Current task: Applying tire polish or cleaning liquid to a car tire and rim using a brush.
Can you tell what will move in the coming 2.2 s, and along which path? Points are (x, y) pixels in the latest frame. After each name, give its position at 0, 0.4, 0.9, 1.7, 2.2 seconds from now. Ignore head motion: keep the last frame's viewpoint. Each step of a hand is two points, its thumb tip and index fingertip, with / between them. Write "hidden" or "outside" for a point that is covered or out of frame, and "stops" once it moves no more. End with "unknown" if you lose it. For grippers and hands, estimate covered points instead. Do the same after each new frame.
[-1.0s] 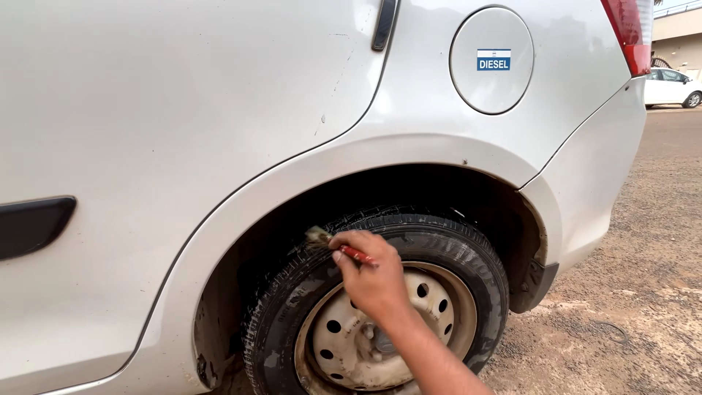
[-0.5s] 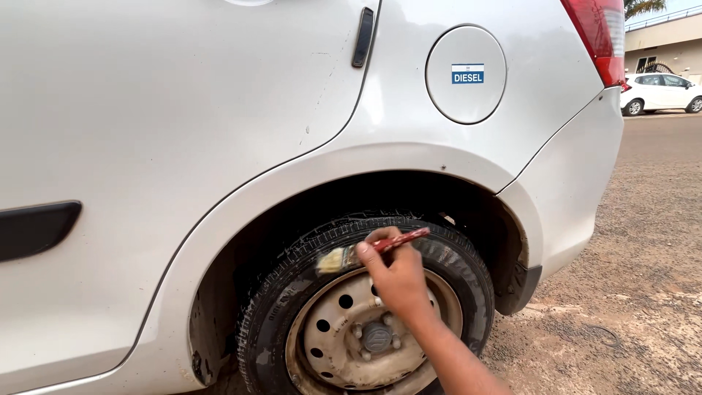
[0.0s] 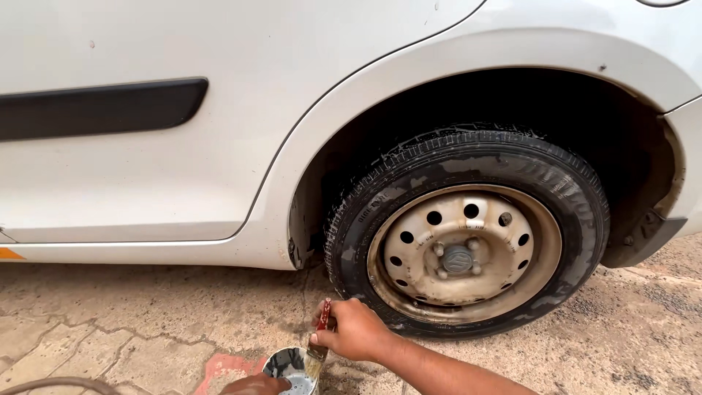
red-handled paintbrush: (320, 335) outside stops
small open tin can: (291, 376) outside outside stops
left hand: outside/(283, 393) outside/(261, 390) outside/(198, 391) outside outside
right hand: (316, 346)/(321, 335) outside/(364, 372) (413, 360)/(408, 333) (435, 358)/(430, 331) (436, 365)/(427, 320)

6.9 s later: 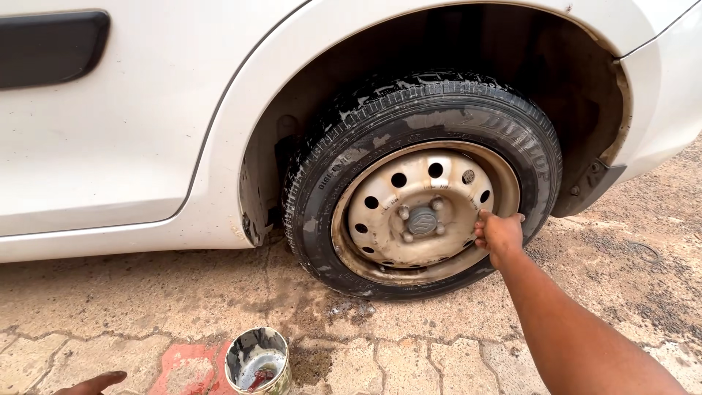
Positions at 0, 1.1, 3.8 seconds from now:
right hand: (482, 212)/(517, 219) (351, 321)/(337, 287) (399, 210)/(425, 168)

